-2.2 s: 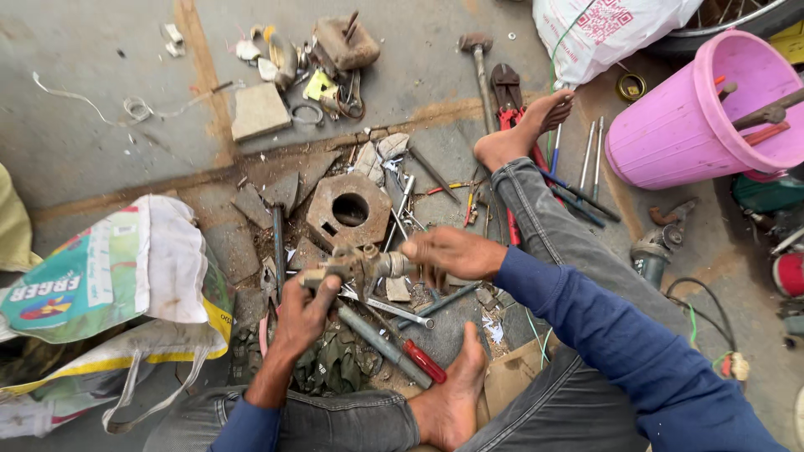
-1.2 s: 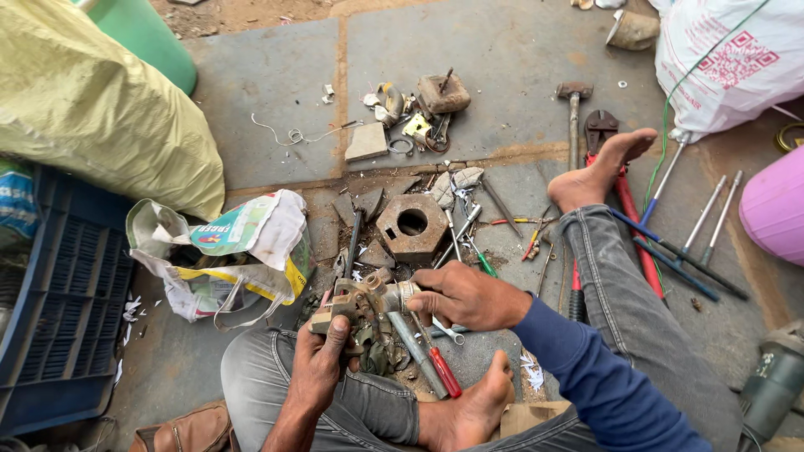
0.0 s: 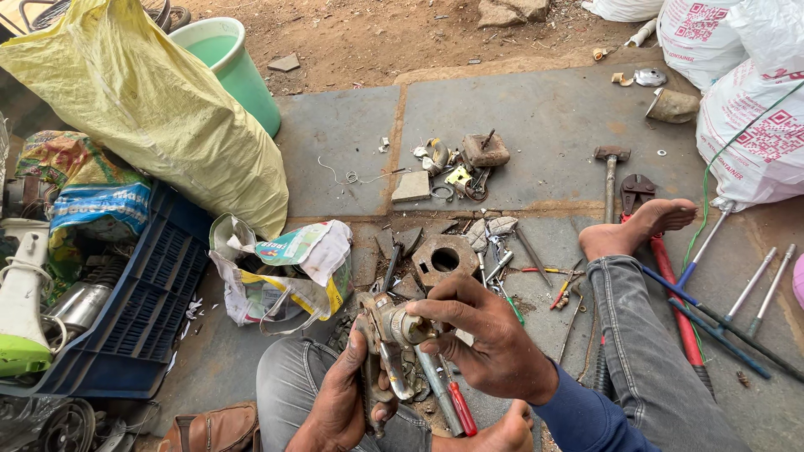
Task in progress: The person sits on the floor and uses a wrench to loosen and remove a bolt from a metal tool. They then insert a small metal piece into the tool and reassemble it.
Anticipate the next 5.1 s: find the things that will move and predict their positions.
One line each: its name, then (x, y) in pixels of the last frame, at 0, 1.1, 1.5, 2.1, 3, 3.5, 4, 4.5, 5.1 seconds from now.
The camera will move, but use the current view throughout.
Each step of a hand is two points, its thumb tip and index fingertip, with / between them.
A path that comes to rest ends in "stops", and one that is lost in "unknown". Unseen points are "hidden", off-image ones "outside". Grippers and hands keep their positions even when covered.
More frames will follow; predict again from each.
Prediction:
metal valve-like tool with flat handle: (387, 334) (387, 345) (385, 346) (399, 371) (383, 351) (392, 335) (402, 324) (406, 326) (431, 367)
left hand: (353, 333)/(385, 332) (366, 361)/(378, 362) (366, 362)/(375, 368) (395, 390)/(363, 383) (374, 366)/(363, 382) (373, 360)/(388, 380) (390, 373)/(400, 362) (394, 374)/(397, 357) (404, 403)/(405, 379)
right hand: (419, 350)/(411, 307) (433, 375)/(425, 318) (435, 372)/(428, 323) (428, 406)/(425, 369) (411, 366)/(421, 352) (426, 352)/(428, 308) (440, 340)/(438, 296) (443, 343)/(440, 297) (454, 334)/(446, 306)

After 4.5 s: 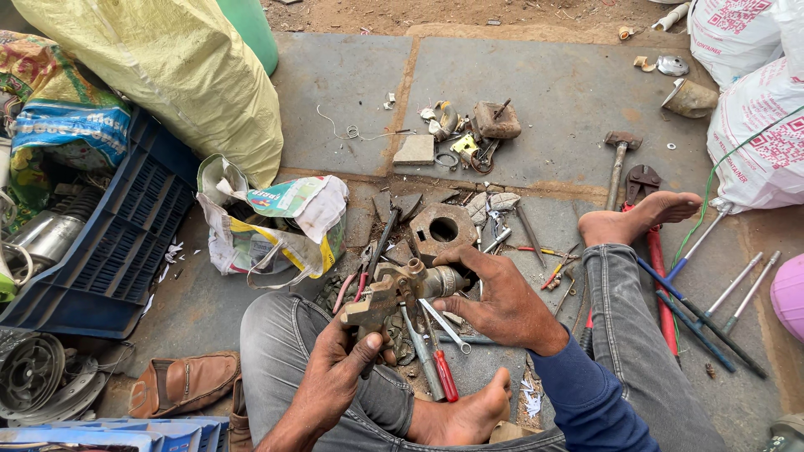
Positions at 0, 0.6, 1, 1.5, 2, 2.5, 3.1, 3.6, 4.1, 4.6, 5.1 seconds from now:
metal valve-like tool with flat handle: (396, 289) (416, 329) (419, 333) (419, 336) (408, 326) (397, 293) (398, 296) (398, 300) (423, 341) (427, 308) (448, 273)
left hand: (379, 334)/(383, 318) (387, 361)/(390, 339) (370, 364)/(385, 336) (372, 365)/(384, 339) (388, 356)/(381, 336) (373, 340)/(379, 325) (372, 335)/(381, 330) (377, 337)/(386, 333) (401, 375)/(389, 349) (403, 335)/(403, 295) (429, 302)/(433, 264)
right hand: (432, 309)/(434, 264) (443, 301)/(440, 273) (439, 301)/(443, 270) (438, 304)/(453, 247) (443, 310)/(434, 280) (431, 322)/(435, 275) (428, 322)/(436, 275) (433, 325)/(440, 278) (441, 364)/(453, 342) (448, 345)/(464, 334) (471, 315)/(488, 312)

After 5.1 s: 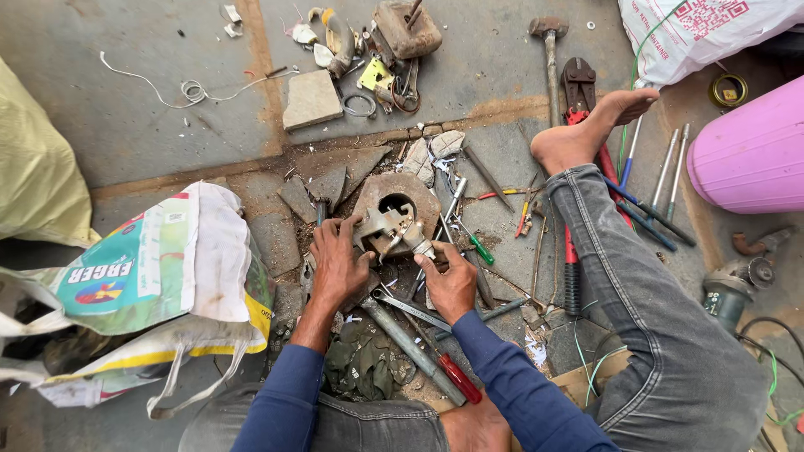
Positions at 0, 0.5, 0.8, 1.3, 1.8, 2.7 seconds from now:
red-handled screwdriver: (443, 359) (443, 359) (448, 360) (486, 375) (404, 327) (211, 239)
pink-handled pliers: (314, 317) (314, 317) (314, 317) (314, 317) (314, 317) (365, 321)
left hand: (368, 258)/(357, 217) (368, 250)/(345, 211) (326, 240)/(305, 222) (347, 235)/(336, 222) (430, 314)/(441, 299) (222, 238)/(226, 217)
right hand: (418, 257)/(430, 246) (451, 280)/(469, 265) (456, 362)/(469, 351) (501, 389)/(507, 371) (483, 334)/(492, 294) (378, 338)/(376, 335)

